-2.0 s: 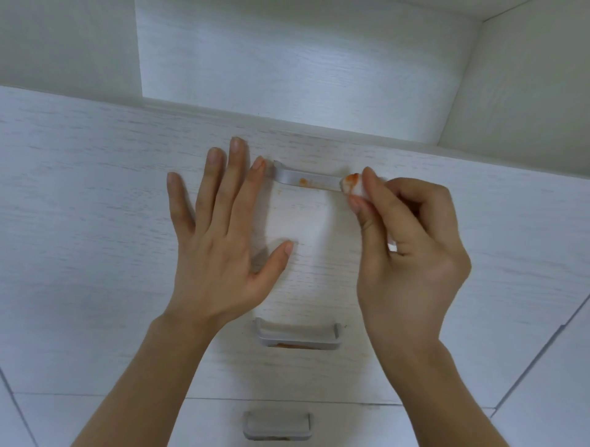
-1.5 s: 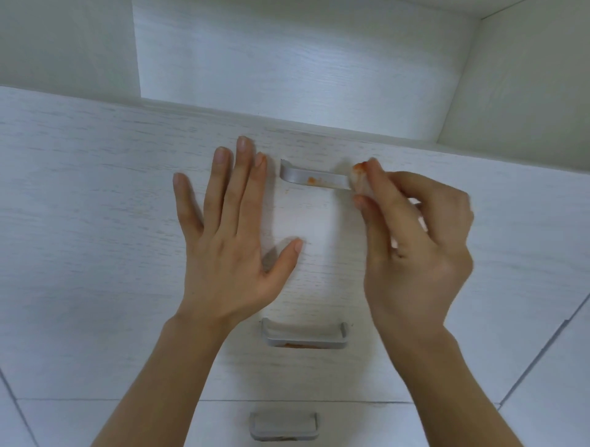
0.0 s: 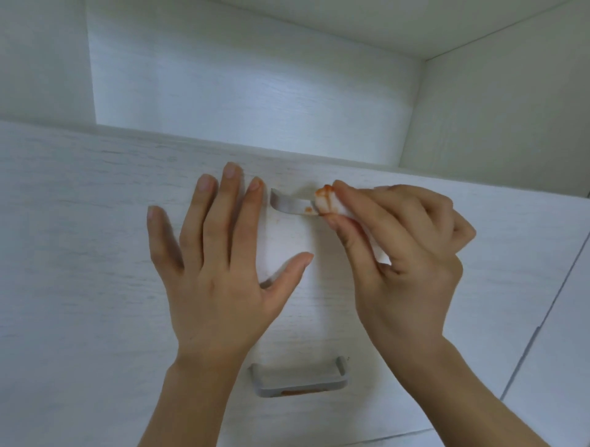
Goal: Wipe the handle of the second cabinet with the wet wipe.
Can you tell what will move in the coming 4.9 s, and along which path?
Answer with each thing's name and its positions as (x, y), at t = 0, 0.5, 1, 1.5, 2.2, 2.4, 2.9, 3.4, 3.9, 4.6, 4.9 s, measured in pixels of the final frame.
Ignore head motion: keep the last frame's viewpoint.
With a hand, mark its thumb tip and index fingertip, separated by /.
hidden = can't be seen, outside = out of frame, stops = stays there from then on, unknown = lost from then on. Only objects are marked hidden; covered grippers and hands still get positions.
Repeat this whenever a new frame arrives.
stained white wet wipe: (330, 201) (318, 200) (322, 197) (310, 196) (325, 201) (308, 195) (294, 196) (271, 198) (272, 203) (404, 205) (395, 211)
left hand: (301, 239)/(243, 180) (300, 239)/(241, 181) (296, 236)/(243, 182) (296, 236)/(244, 180) (281, 235)/(234, 179) (277, 233)/(228, 180) (264, 237)/(220, 184) (262, 235)/(225, 182) (259, 234)/(224, 184) (262, 238)/(222, 188) (262, 244)/(224, 195)
right hand: (336, 204)/(336, 181) (324, 204)/(322, 186) (327, 202)/(324, 184) (309, 200)/(310, 181) (323, 202)/(321, 185) (309, 199)/(304, 183) (287, 200)/(288, 187) (241, 183)/(258, 190) (244, 188)/(265, 193) (408, 201)/(407, 196) (409, 201)/(399, 192)

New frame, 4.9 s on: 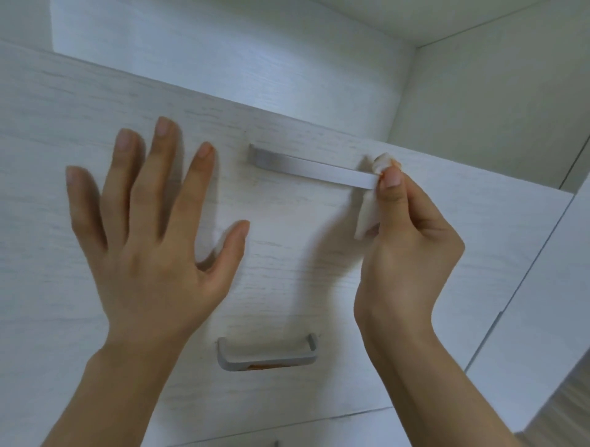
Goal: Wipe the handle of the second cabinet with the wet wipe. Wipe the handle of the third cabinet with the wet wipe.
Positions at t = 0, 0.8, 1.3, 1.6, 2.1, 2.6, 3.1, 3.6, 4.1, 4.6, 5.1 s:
stained white wet wipe: (379, 180) (331, 353) (321, 341) (321, 354) (320, 346) (323, 351) (325, 358) (304, 364) (302, 365) (301, 358) (293, 363)
left hand: (236, 208)/(195, 146) (235, 390)/(175, 343) (237, 363)/(171, 326) (237, 362)/(170, 326) (237, 362)/(172, 325) (237, 360)/(174, 324) (238, 364)/(176, 326) (238, 363)/(177, 327) (234, 363)/(174, 327) stops
right hand: (395, 170)/(385, 159) (332, 350)/(334, 337) (327, 336)/(330, 327) (330, 344)/(328, 332) (325, 344)/(323, 328) (315, 352)/(327, 329) (318, 361)/(331, 349) (295, 365)/(318, 355) (286, 363)/(309, 372) (294, 362)/(315, 346) (283, 366)/(300, 355)

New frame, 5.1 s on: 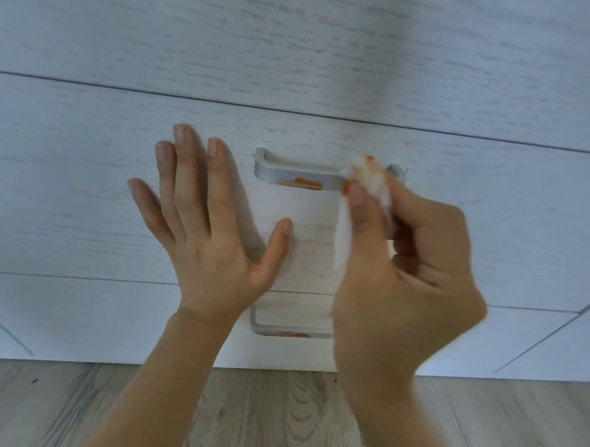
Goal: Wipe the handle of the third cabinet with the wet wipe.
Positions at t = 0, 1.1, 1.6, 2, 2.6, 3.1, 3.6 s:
stained white wet wipe: (364, 184) (294, 186) (301, 178) (308, 170) (315, 169) (306, 163) (301, 161)
left hand: (284, 204)/(204, 136) (280, 206)/(210, 136) (274, 202)/(210, 138) (279, 206)/(210, 137) (278, 207)/(210, 137) (273, 206)/(207, 138) (269, 205)/(210, 138)
right hand: (348, 189)/(377, 171) (300, 185)/(324, 175) (319, 174)/(329, 158) (307, 182)/(344, 160) (330, 176)/(349, 145) (297, 167)/(342, 144) (297, 159)/(347, 134)

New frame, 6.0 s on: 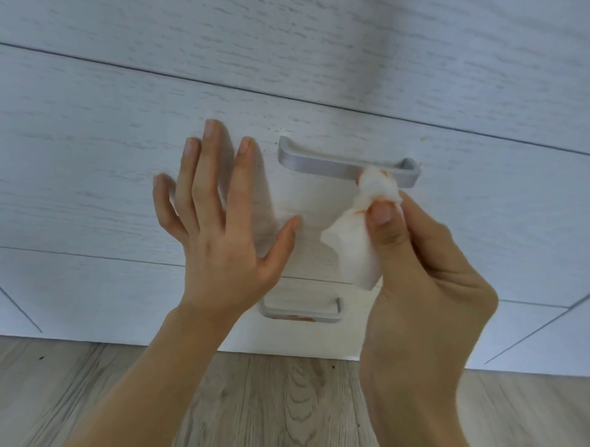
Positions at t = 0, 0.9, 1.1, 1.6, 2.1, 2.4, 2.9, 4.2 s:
stained white wet wipe: (366, 221) (349, 315) (348, 313) (344, 309) (342, 306) (347, 302) (341, 310) (340, 312)
left hand: (295, 205)/(238, 137) (267, 299)/(233, 246) (269, 301)/(238, 246) (270, 300)/(237, 246) (269, 302)/(236, 246) (269, 299)/(237, 246) (265, 306)/(233, 256) (254, 287)/(210, 247)
right hand: (370, 194)/(358, 188) (353, 312)/(357, 297) (349, 317)/(355, 302) (348, 307)/(351, 296) (343, 303)/(350, 298) (349, 303)/(354, 297) (349, 304)/(351, 297) (347, 310)/(354, 299)

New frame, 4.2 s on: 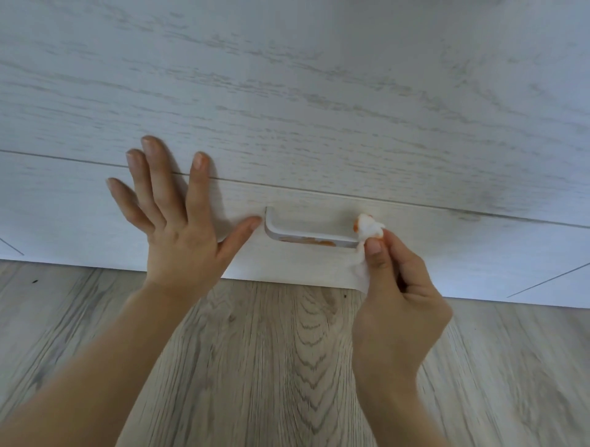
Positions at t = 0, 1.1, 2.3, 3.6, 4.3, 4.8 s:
stained white wet wipe: (368, 235) (370, 252) (367, 243) (328, 251) (305, 256) (305, 255)
left hand: (259, 206)/(196, 143) (259, 203)/(193, 149) (259, 204)/(191, 149) (259, 205)/(192, 151) (264, 224)/(207, 176) (255, 222)/(204, 176)
right hand: (377, 233)/(389, 219) (382, 225)/(389, 231) (377, 239)/(390, 222) (322, 249)/(336, 243) (312, 248)/(320, 246) (311, 251)/(322, 245)

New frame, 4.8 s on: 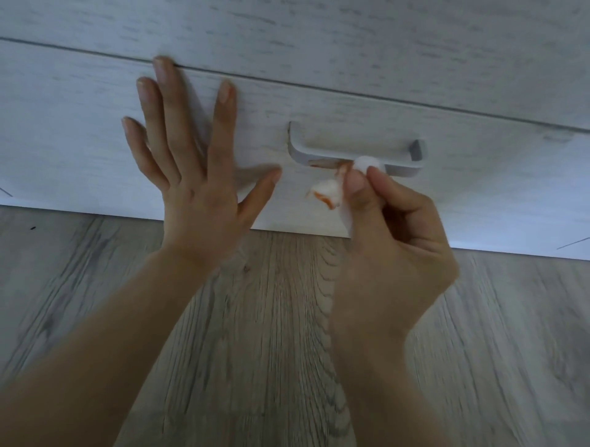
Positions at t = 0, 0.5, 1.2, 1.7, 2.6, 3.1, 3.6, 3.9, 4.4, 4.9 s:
stained white wet wipe: (341, 184) (329, 179) (311, 172) (298, 172) (305, 172) (246, 177) (258, 151) (285, 166) (404, 181) (417, 177)
left hand: (274, 152)/(209, 84) (267, 157)/(211, 89) (267, 155)/(213, 88) (265, 160)/(213, 87) (258, 162)/(212, 89) (254, 164)/(216, 90) (249, 164)/(212, 96) (247, 165)/(207, 93) (270, 167)/(226, 89) (276, 144)/(228, 51)
right hand: (349, 179)/(364, 171) (338, 170)/(356, 165) (317, 166)/(355, 146) (300, 168)/(332, 146) (298, 178)/(336, 154) (255, 165)/(274, 149) (273, 140)/(281, 156) (300, 154)/(312, 171) (425, 168)/(441, 173) (433, 152)/(439, 141)

